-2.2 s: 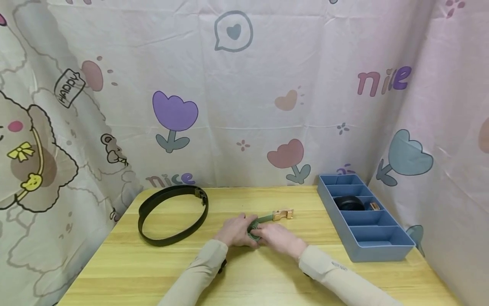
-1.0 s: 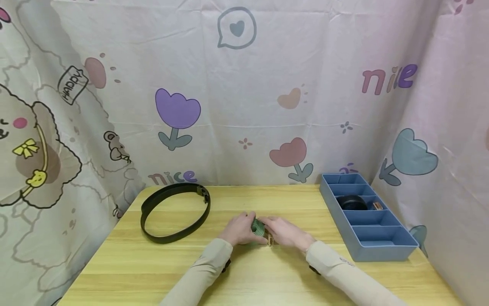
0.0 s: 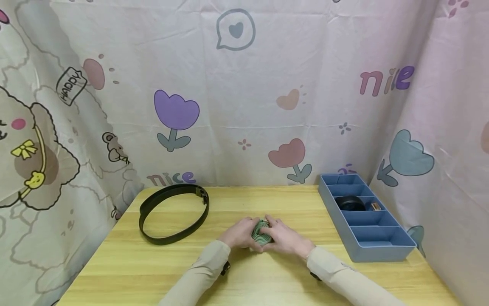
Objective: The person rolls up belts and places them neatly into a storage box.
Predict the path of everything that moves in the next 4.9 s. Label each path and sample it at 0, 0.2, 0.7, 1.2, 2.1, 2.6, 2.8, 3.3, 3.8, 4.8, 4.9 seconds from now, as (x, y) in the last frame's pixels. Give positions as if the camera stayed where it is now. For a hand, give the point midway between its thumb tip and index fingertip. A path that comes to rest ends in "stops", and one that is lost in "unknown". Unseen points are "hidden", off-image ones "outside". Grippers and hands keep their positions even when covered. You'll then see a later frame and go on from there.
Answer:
light green belt with gold buckle: (262, 232) (263, 232) (276, 223) (306, 211) (357, 207) (362, 217) stops
left hand: (259, 240) (261, 240) (271, 225) (289, 235) (338, 246) (360, 260) (360, 261) (359, 262) (355, 260) (269, 228) (256, 224)
right hand: (255, 244) (256, 241) (272, 230) (302, 218) (355, 207) (359, 219) stops

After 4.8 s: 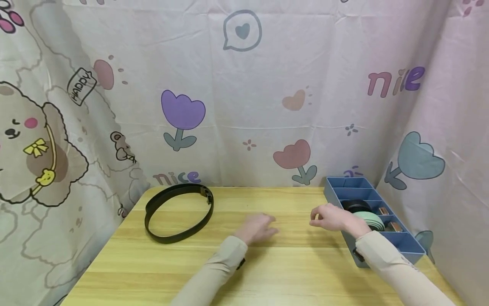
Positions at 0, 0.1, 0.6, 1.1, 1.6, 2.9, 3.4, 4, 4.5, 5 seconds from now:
dark olive belt with dark buckle: (179, 213) (179, 213) (179, 213) (179, 212) (179, 212) (236, 220) (245, 219) (256, 220) (268, 217) (276, 214)
left hand: (273, 229) (260, 225) (221, 209) (214, 203) (210, 210) (240, 208) (210, 213) (224, 220) (226, 219) (231, 224)
right hand: (308, 227) (306, 232) (297, 242) (291, 246) (290, 246) (263, 232) (273, 228) (280, 222) (297, 215) (309, 210)

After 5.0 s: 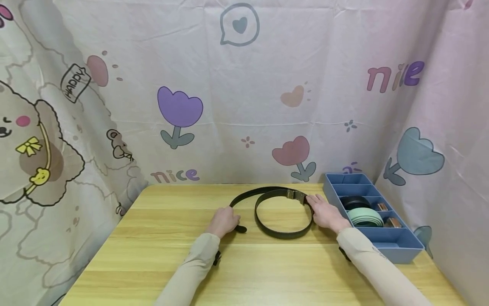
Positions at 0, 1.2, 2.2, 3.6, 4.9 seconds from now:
left hand: (230, 222) (251, 239) (260, 248) stops
right hand: (308, 207) (264, 243) (262, 247) (266, 245) (260, 244)

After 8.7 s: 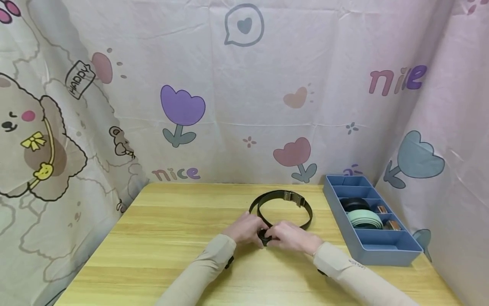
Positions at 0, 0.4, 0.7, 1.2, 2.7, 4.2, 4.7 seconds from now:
dark olive belt with dark buckle: (280, 216) (279, 216) (278, 216) (275, 217) (272, 217) stops
left hand: (261, 247) (262, 246) (260, 246) (258, 245) (256, 242) (249, 240) (251, 240)
right hand: (262, 246) (262, 246) (261, 245) (259, 245) (256, 244) (250, 239) (248, 240)

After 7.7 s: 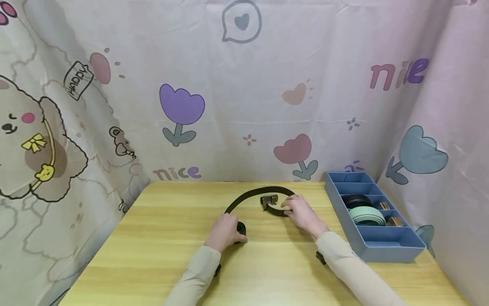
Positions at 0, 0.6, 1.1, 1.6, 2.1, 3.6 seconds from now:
left hand: (237, 240) (239, 238) (242, 240) (244, 244) (244, 242) (251, 235)
right hand: (278, 212) (240, 240) (241, 244) (245, 245) (247, 243) (249, 238)

